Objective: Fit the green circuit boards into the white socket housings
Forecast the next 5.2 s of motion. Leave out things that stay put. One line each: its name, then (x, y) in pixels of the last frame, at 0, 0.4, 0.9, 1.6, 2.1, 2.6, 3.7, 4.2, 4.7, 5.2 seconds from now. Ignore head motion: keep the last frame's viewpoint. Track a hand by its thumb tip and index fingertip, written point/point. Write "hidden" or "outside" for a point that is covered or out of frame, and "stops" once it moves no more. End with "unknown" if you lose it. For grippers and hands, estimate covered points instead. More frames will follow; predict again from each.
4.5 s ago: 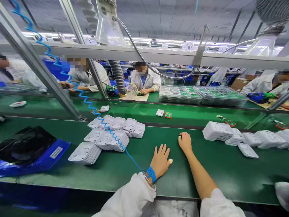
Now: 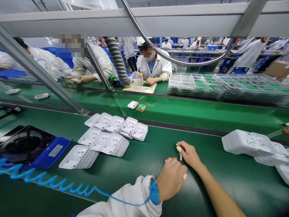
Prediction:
green circuit board in orange frame: (176, 160) (172, 161) (173, 161) (173, 163) (170, 163) (168, 163) (178, 175) (176, 174) (184, 157) (184, 158)
white socket housing: (140, 131) (140, 131) (140, 131) (140, 131) (140, 131) (142, 132) (170, 156) (170, 157) (171, 154) (170, 155)
left hand: (184, 175)/(186, 172) (174, 148)/(177, 144) (176, 147)/(175, 145) (176, 153)/(177, 152) (173, 149)/(174, 147) (136, 123)/(139, 122) (170, 151)/(173, 145) (167, 150)/(171, 147) unknown
right hand: (181, 148)/(178, 146) (186, 147)/(184, 146) (184, 149)/(181, 148) (183, 151)/(179, 152) (179, 148)/(175, 145) (174, 146)/(178, 148) (177, 152)/(173, 148) (175, 151)/(173, 148) (173, 154)/(172, 155) (173, 152)/(172, 153)

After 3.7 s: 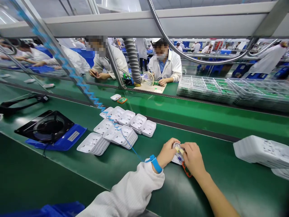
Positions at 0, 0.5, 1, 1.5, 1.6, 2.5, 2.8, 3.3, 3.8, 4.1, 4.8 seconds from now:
green circuit board in orange frame: (187, 170) (183, 167) (192, 152) (191, 153) (191, 152) hidden hidden hidden (182, 123) (177, 106) (177, 106)
white socket housing: (178, 154) (178, 154) (179, 151) (177, 151) (177, 151) (176, 148) (176, 149) (173, 153) (183, 111) (187, 103) (187, 103)
white socket housing: (149, 128) (149, 128) (149, 128) (149, 128) (149, 128) (149, 128) (149, 128) (149, 128) (149, 128) (149, 124) (157, 134)
right hand: (185, 150)/(181, 146) (183, 150)/(181, 147) (180, 152)/(179, 153) (180, 151)/(179, 152) (180, 151)/(178, 152) (180, 153)/(179, 151) (180, 153)/(179, 153) (181, 156)/(178, 149) (190, 116)/(196, 113) (181, 139)/(181, 132) (182, 144)/(180, 139)

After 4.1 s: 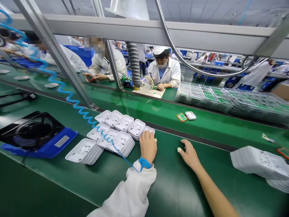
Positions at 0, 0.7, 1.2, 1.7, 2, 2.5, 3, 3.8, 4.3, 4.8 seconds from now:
green circuit board in orange frame: (284, 153) (284, 153) (284, 153) (284, 153) (284, 153) (284, 153) (231, 121) (190, 151) (194, 162) (182, 166)
white socket housing: (149, 131) (156, 141) (158, 144) stops
left hand: (154, 139)/(154, 133) (169, 150)/(170, 143) (180, 169)/(186, 159) (180, 169)/(186, 156) (182, 170)/(185, 161) (180, 162)/(181, 160) (181, 163)/(181, 161) (179, 164)/(181, 159) (176, 165)/(179, 163) (171, 159)/(173, 156)
right hand: (181, 148)/(181, 140) (182, 153)/(180, 147) (184, 153)/(179, 148) (185, 152)/(180, 146) (201, 127)/(198, 124) (222, 120)/(228, 122) (221, 125)/(222, 125) (197, 156)/(195, 155) (188, 139)/(187, 137) (181, 152)/(179, 152)

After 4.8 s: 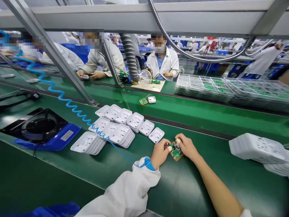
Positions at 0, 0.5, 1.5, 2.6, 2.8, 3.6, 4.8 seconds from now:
green circuit board in orange frame: (176, 152) (178, 159) (173, 160) (165, 158) (173, 163) (179, 160) (189, 149)
white socket housing: (157, 135) (157, 135) (157, 135) (158, 133) (164, 138) (173, 146) (172, 146)
left hand: (169, 148)/(171, 145) (173, 149)/(173, 144) (173, 150)/(172, 151) (159, 142)/(161, 141) (161, 145)/(164, 144) (168, 145)/(171, 135) (169, 140)/(172, 138)
right hand: (179, 142)/(176, 142) (186, 140)/(183, 138) (177, 147)/(174, 151) (171, 148)/(170, 146) (173, 146)/(171, 142) (179, 145)/(175, 141) (173, 147)/(172, 147)

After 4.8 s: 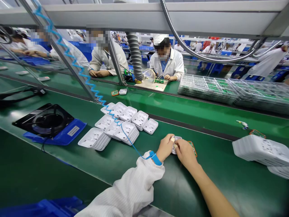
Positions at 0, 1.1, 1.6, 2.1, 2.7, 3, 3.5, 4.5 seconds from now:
green circuit board in orange frame: (192, 148) hidden hidden hidden (180, 154) (177, 93) stops
white socket housing: (176, 145) (173, 143) (173, 143) (175, 144) (174, 139) (175, 99) stops
green circuit board in orange frame: (257, 134) (257, 134) (257, 134) (257, 134) (257, 134) (257, 134) (204, 118) (179, 156)
left hand: (173, 138)/(176, 136) (170, 137)/(173, 134) (170, 138)/(174, 133) (172, 139)/(178, 136) (169, 135)/(169, 129) (171, 137)/(171, 131) (175, 143)/(178, 138) (175, 144)/(181, 143)
right hand: (177, 145)/(176, 146) (175, 147)/(175, 145) (175, 146)/(176, 148) (176, 147)/(177, 143) (176, 139)/(177, 140) (194, 111)/(197, 110) (203, 120)/(208, 121) (187, 140)/(185, 139)

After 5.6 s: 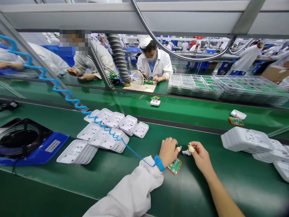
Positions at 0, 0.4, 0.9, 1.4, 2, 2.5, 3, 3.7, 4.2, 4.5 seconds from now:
green circuit board in orange frame: (174, 166) (176, 167) (174, 169) (170, 171) (162, 159) (173, 169) (174, 167) (170, 164) (181, 153) (180, 152)
white socket housing: (140, 130) (140, 130) (140, 130) (140, 130) (144, 127) (159, 144) (170, 149) (167, 149) (169, 149) (170, 149)
left hand: (178, 148)/(177, 147) (177, 149)/(179, 149) (177, 153)/(179, 153) (173, 151)/(175, 151) (149, 133)/(149, 133) (154, 139)/(155, 138) (164, 148)/(168, 138) (163, 144)/(166, 141) (166, 143)/(168, 141) (166, 143)/(168, 141)
right hand: (190, 148)/(189, 145) (188, 151)/(185, 150) (185, 153)/(181, 154) (179, 151)/(176, 152) (169, 139)/(174, 141) (175, 147)/(172, 145) (178, 147)/(171, 143) (173, 147)/(171, 144) (172, 149)/(170, 150) (172, 148)/(171, 149)

